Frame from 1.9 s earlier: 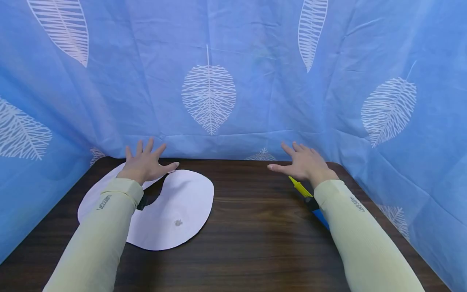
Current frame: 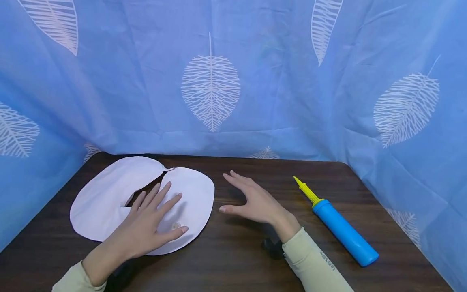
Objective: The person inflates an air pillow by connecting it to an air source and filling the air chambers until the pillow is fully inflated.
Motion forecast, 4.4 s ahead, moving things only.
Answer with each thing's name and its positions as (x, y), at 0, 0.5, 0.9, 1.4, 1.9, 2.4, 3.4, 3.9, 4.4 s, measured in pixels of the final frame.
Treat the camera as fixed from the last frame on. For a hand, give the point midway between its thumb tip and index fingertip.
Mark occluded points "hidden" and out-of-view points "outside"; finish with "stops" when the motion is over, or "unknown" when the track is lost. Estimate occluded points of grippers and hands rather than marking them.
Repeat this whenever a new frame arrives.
left hand: (189, 210) (189, 220) (184, 228) stops
right hand: (228, 191) (221, 196) (212, 203) (206, 209) (198, 218) (190, 220) (183, 223) stops

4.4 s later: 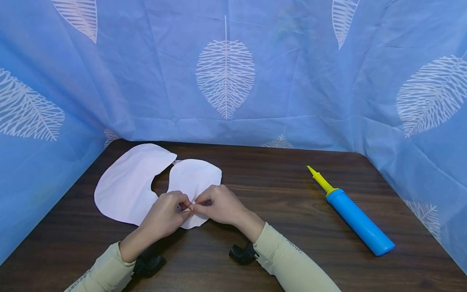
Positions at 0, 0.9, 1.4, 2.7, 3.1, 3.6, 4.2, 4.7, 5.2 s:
blue and yellow hand pump: (352, 213) (352, 213) (352, 213) (352, 213) (352, 213) (351, 217) (342, 208) (315, 210) (303, 213)
right hand: (197, 209) (204, 199) (208, 197) (314, 178) (325, 179) (328, 185) (319, 188) (292, 197) (279, 204)

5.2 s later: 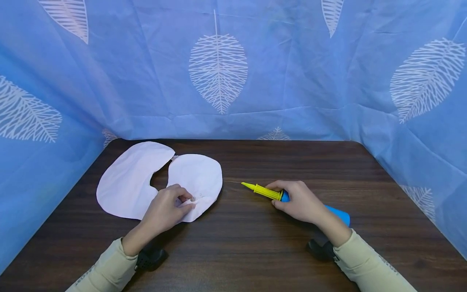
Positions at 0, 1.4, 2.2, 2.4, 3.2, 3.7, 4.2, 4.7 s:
white U-shaped inflatable pillow: (144, 186) (150, 183) (154, 181) stops
blue and yellow hand pump: (297, 202) (282, 205) (278, 205) (278, 206) (277, 207) (276, 207) (273, 207) (267, 206)
left hand: (198, 203) (203, 195) (206, 191) (207, 192) stops
right hand: (275, 195) (260, 200) (257, 202) (256, 203) (255, 203) (254, 204) (251, 204) (245, 203)

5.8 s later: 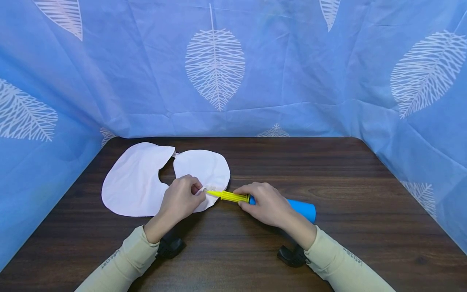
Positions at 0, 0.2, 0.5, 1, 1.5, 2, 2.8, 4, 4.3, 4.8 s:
white U-shaped inflatable pillow: (153, 180) (153, 181) (154, 180) (154, 180) (155, 181) (155, 181) hidden (163, 188) stops

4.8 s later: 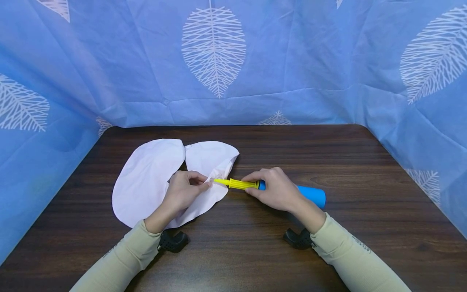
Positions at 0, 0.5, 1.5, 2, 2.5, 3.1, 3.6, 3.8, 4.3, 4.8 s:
left hand: (214, 183) (216, 184) (218, 186) (220, 185) (231, 183) (234, 185) (238, 187) (239, 187) (234, 184) (231, 185)
right hand: (250, 186) (251, 186) (250, 187) (253, 186) (284, 193) stops

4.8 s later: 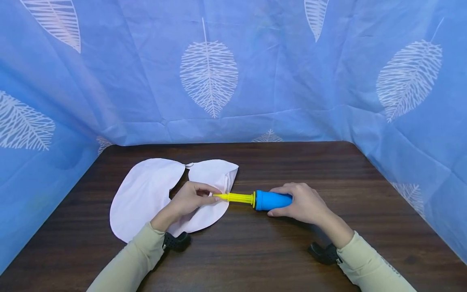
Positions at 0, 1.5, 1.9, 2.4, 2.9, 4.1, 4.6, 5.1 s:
white U-shaped inflatable pillow: (163, 196) (156, 194) (155, 187) stops
blue and yellow hand pump: (267, 201) (296, 196) (293, 195) (293, 193) (291, 193) (289, 192) (289, 191) (266, 194)
left hand: (225, 198) (212, 197) (210, 194) stops
right hand: (274, 202) (310, 195) (308, 195) (308, 192) (307, 192) (305, 191) (305, 191) (280, 194)

